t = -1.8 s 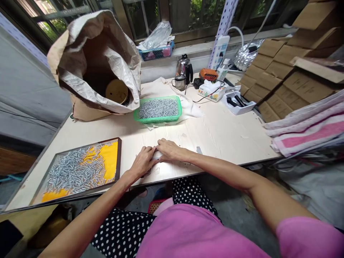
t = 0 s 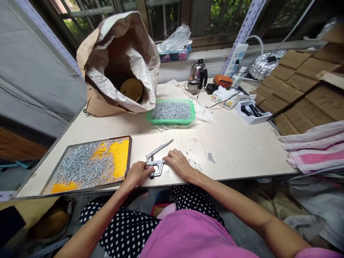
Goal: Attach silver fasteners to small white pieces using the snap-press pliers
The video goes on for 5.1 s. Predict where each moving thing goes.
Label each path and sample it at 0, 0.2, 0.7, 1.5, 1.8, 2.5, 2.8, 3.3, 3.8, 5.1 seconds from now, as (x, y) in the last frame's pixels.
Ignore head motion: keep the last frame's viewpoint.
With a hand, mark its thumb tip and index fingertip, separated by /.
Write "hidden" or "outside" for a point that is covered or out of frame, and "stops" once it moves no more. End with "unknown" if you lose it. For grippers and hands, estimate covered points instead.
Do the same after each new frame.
small silver fastener: (151, 168) (150, 167) (143, 103) hidden hidden hidden hidden hidden hidden hidden
left hand: (153, 168)/(148, 174) (150, 167)/(146, 174) (143, 109)/(143, 108) (119, 142)/(120, 144) (127, 144)/(128, 146) (152, 163)/(147, 170) (153, 164)/(146, 171) (151, 167)/(147, 171) (161, 177)/(165, 176) (151, 167)/(147, 173)
right hand: (164, 163)/(163, 161) (161, 161)/(162, 159) (161, 161)/(162, 159) (161, 160)/(161, 159) (160, 160)/(161, 160) (161, 159)/(162, 158) (161, 160)/(162, 158) (160, 162)/(162, 160) (164, 144)/(163, 147) (160, 140)/(159, 142)

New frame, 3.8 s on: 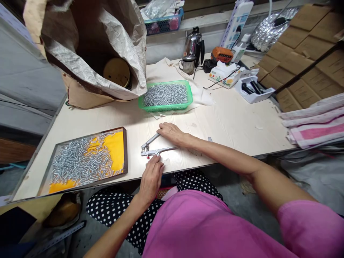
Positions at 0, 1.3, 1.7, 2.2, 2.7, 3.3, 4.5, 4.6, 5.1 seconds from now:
silver snap-press pliers: (153, 150) (152, 151) (156, 153) (157, 154) (157, 153) (167, 147) (151, 143) (154, 142) (153, 140)
left hand: (162, 167)/(165, 166) (150, 158)/(146, 164) (156, 162)/(151, 167) (157, 162)/(151, 168) (154, 162)/(151, 169) (165, 152)/(166, 139) (178, 173)/(174, 161) (174, 181)/(174, 171) (109, 138)/(112, 139)
right hand: (161, 133)/(161, 136) (156, 129)/(156, 131) (160, 131)/(160, 134) (167, 153)/(158, 135) (167, 154)/(164, 138) (172, 153)/(168, 140) (149, 160)/(151, 161) (149, 163)/(151, 163) (149, 160)/(152, 159)

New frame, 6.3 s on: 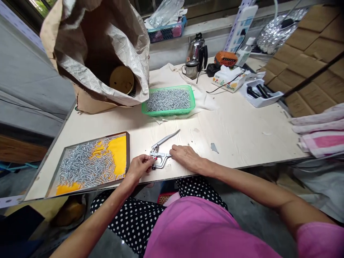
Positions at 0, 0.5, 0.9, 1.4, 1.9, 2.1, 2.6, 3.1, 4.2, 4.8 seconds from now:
silver snap-press pliers: (162, 155) (163, 156) (163, 156) (164, 156) (163, 156) (168, 157) (167, 154) (151, 165) (153, 159) (161, 145)
small silver fastener: (154, 161) (154, 163) (155, 164) (155, 165) hidden hidden hidden hidden hidden (134, 164)
left hand: (157, 159)/(153, 161) (159, 162)/(154, 164) (160, 164)/(154, 168) (162, 164)/(154, 169) (157, 162)/(154, 163) (167, 160)/(166, 146) (165, 158)/(165, 153) (149, 152)/(148, 145) (129, 150)/(129, 151) (121, 160)/(119, 161)
right hand: (174, 155)/(172, 155) (173, 154)/(172, 156) (173, 156)/(172, 156) (172, 159)/(164, 137) (171, 157)/(162, 144) (168, 160)/(159, 143) (169, 154)/(168, 153) (172, 157)/(164, 147) (164, 154)/(163, 154) (144, 164)/(142, 159)

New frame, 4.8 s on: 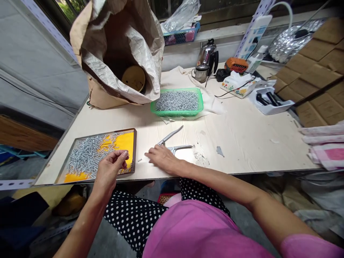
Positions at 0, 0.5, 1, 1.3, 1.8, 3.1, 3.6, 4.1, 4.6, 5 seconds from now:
silver snap-press pliers: (169, 145) (169, 145) (169, 145) (169, 145) (172, 149) (167, 152) (166, 152) (166, 151) (175, 148) (175, 146)
left hand: (130, 153)/(127, 154) (129, 157)/(126, 156) (128, 166)/(126, 165) (136, 160)/(136, 160) (165, 152)/(161, 158) (167, 160)/(155, 165) (168, 161)/(156, 165) (162, 156)/(157, 160) (173, 152)/(173, 144) (173, 151)/(172, 142)
right hand: (150, 161)/(148, 156) (153, 152)/(151, 152) (140, 164)/(137, 163) (148, 134)/(145, 133) (182, 149)/(182, 147) (181, 151)/(178, 152) (177, 154)/(170, 133) (177, 152)/(178, 143) (178, 151)/(178, 145) (178, 153)/(177, 142)

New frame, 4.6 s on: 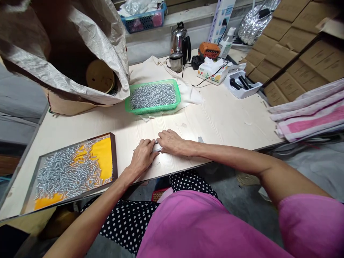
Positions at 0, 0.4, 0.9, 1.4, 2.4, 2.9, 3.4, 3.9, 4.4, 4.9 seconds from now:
silver snap-press pliers: (157, 147) (157, 145) (147, 154) (146, 151) (147, 152) (147, 152) (149, 149) (149, 149) (146, 151) (147, 150)
small silver fastener: hidden hidden hidden hidden hidden hidden (93, 163) (88, 173) (118, 167) (141, 158)
left hand: (156, 151)/(156, 143) (155, 150)/(154, 141) (143, 161)/(138, 169) (132, 143)/(127, 152) (88, 152)/(88, 155) (81, 156)/(83, 159) (98, 165)/(97, 164) (92, 176)/(91, 174) (120, 170)/(119, 168) (145, 156)/(139, 160)
right hand: (161, 150)/(161, 142) (161, 152)/(159, 140) (155, 155)/(154, 154) (155, 150)/(154, 151) (157, 151)/(153, 151) (157, 151)/(153, 152) (103, 164)/(104, 159) (88, 170)/(90, 172) (139, 151)/(139, 150) (160, 148)/(159, 150)

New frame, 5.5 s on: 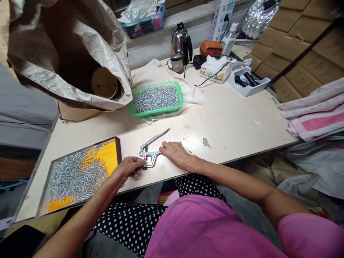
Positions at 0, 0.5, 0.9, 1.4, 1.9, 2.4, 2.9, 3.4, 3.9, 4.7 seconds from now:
silver snap-press pliers: (150, 153) (150, 154) (151, 155) (155, 159) (156, 161) (156, 161) (160, 158) (164, 150) (161, 146) (151, 144)
small silver fastener: (145, 162) (144, 163) (145, 164) (150, 168) (152, 170) (152, 172) hidden hidden hidden hidden
left hand: (150, 162)/(143, 165) (149, 164)/(141, 166) (150, 165)/(142, 168) (155, 169)/(147, 173) (158, 171)/(149, 176) (160, 172)/(150, 177) (162, 162)/(160, 149) (162, 156)/(163, 144) (162, 150)/(160, 144) (135, 174)/(139, 171)
right hand: (166, 151)/(162, 153) (165, 150)/(162, 154) (159, 141)/(155, 142) (157, 138)/(157, 139) (166, 165)/(155, 141) (165, 162)/(156, 146) (163, 162)/(153, 145) (168, 157)/(167, 146) (164, 149)/(164, 143) (141, 166)/(145, 165)

